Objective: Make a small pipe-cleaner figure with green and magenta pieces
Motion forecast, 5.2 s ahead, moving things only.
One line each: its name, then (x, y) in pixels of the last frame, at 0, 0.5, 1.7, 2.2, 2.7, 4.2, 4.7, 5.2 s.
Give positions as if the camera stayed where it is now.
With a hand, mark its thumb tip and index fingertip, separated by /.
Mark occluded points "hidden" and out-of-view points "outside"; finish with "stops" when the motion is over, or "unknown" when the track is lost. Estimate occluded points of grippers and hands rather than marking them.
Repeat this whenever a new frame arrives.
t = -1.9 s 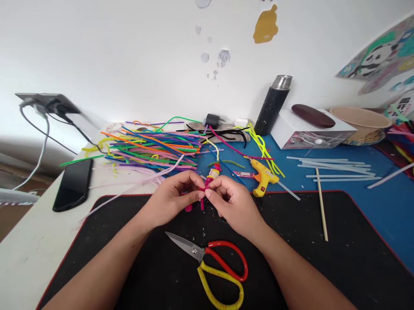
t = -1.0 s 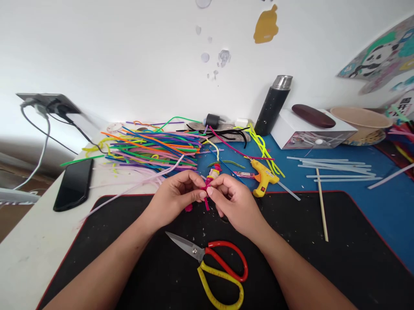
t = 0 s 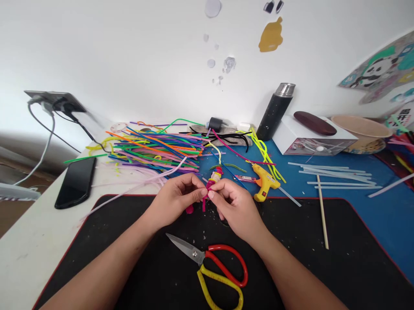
left hand: (211, 190)/(204, 194) (213, 190)/(208, 190) (208, 197)/(213, 184) (212, 194)/(208, 189) (207, 187)/(200, 192) (207, 192)/(205, 196) (206, 204)/(216, 204) (208, 206)/(216, 205)
right hand: (208, 191)/(210, 196) (211, 187)/(214, 192) (213, 184)/(217, 193) (211, 187)/(214, 195) (207, 190)/(211, 199) (211, 186)/(215, 195) stops

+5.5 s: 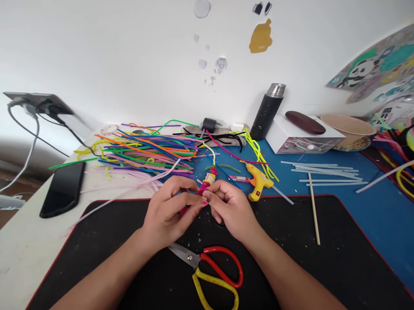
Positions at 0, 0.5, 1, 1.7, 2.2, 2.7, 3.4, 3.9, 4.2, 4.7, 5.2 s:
left hand: (199, 200)/(204, 203) (200, 189)/(195, 191) (200, 187)/(194, 189) (200, 185)/(197, 184) (199, 190)/(201, 187) (203, 191)/(203, 189) (207, 193)/(200, 190) (204, 201)/(208, 188) (202, 200)/(207, 190) (199, 195)/(210, 192) (202, 197)/(207, 191)

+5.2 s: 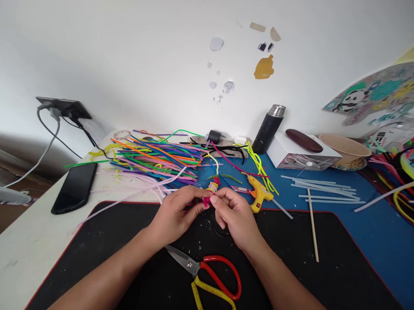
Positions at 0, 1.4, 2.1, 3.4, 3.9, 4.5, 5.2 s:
left hand: (207, 204)/(212, 198) (210, 200)/(201, 200) (208, 207)/(203, 208) (214, 203)/(207, 203) (214, 201)/(210, 199) (207, 193)/(200, 190) (211, 198)/(205, 198)
right hand: (211, 194)/(212, 204) (206, 199)/(208, 206) (206, 201)/(206, 204) (208, 196)/(213, 206) (209, 194)/(214, 205) (211, 192)/(211, 195) (210, 194)/(212, 201)

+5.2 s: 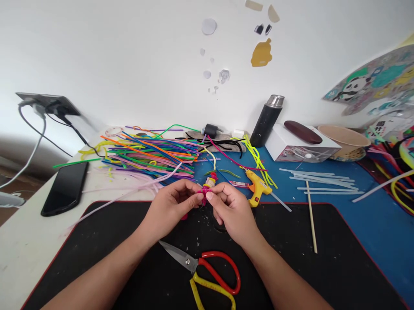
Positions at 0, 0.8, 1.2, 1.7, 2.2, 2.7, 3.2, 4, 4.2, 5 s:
right hand: (206, 190)/(209, 198) (204, 194)/(208, 199) (204, 193)/(205, 196) (203, 194)/(207, 198) (205, 192)/(196, 193) (204, 197)/(201, 201) (206, 191)/(209, 196) (206, 191)/(206, 197) stops

